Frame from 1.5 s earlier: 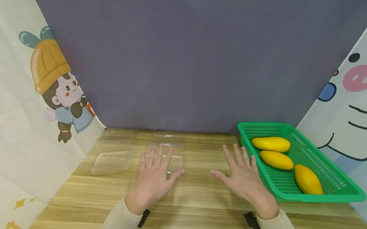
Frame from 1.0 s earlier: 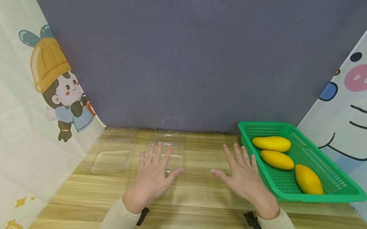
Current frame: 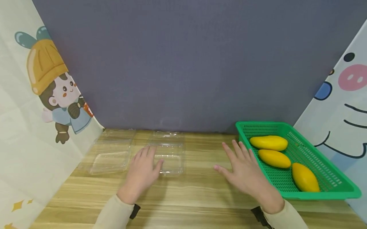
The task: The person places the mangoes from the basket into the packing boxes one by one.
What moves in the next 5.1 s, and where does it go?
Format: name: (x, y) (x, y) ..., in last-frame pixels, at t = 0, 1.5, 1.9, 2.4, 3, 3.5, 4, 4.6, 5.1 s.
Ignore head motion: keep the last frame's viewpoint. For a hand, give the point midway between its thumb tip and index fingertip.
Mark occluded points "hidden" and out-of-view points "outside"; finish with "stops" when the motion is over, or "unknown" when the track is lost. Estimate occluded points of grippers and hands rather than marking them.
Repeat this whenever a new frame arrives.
clear plastic clamshell box: (166, 153) (166, 153) (166, 153) (165, 154) (167, 155) (168, 155) (173, 155) (174, 156) (176, 156)
left hand: (160, 154) (142, 160) (142, 159) (143, 157) (144, 158) (146, 159) (150, 159) (153, 160) (155, 161)
right hand: (221, 155) (228, 160) (233, 156) (240, 151) (246, 146) (248, 142) (254, 140) (258, 138) (258, 136)

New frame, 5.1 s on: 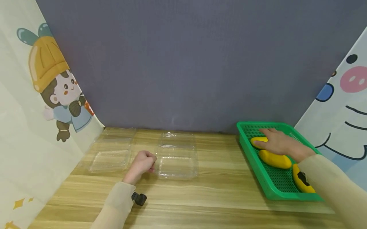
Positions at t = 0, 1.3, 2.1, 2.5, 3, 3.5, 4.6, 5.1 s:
yellow mango: (275, 160) (275, 160) (275, 160) (275, 160) (273, 159) (270, 160) (266, 154) (263, 150)
right hand: (259, 136) (266, 144) (268, 151) (271, 151) (272, 153) (267, 155) (265, 148) (264, 143)

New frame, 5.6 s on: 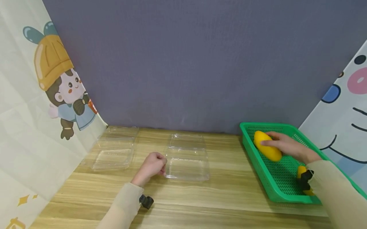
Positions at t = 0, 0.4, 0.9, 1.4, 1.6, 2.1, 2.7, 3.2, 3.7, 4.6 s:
yellow mango: (268, 146) (266, 141) (261, 137) (255, 135) (252, 135) (242, 136) (233, 139) (224, 142) (217, 146) (206, 154)
clear plastic clamshell box: (188, 157) (189, 158) (190, 158) (191, 159) (191, 158) (191, 159) (192, 159) (193, 160) stops
left hand: (167, 163) (167, 163) (169, 163) (170, 164) (170, 164) (171, 164) (172, 164) (173, 165) stops
right hand: (266, 139) (266, 133) (261, 130) (253, 129) (250, 129) (239, 131) (229, 134) (220, 137) (212, 142) (200, 151)

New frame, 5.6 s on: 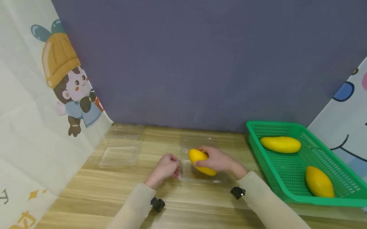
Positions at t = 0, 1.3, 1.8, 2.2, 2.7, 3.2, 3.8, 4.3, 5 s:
yellow mango: (202, 162) (197, 167) (194, 168) stops
right hand: (197, 160) (191, 163) (190, 164) (191, 163) (194, 163) (199, 161) (209, 161) (214, 152) (230, 146)

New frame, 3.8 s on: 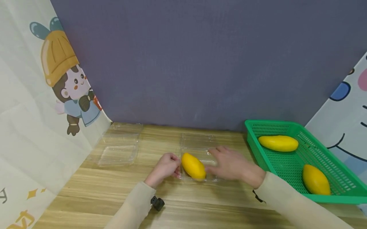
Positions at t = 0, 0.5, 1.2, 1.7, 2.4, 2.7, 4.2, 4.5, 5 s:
right hand: (208, 160) (212, 150) (229, 145) (243, 143) (275, 137) (285, 137) (303, 156) (300, 160) (301, 171)

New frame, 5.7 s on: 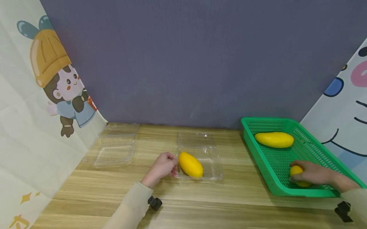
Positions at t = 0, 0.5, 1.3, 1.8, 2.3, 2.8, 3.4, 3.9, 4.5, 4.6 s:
plump yellow mango: (302, 176) (301, 171) (298, 156) (287, 150) (277, 151) (266, 149) (250, 148) (238, 149) (228, 152) (226, 152)
right hand: (294, 173) (294, 166) (291, 147) (280, 141) (270, 142) (259, 141) (244, 142) (232, 143) (222, 147) (220, 147)

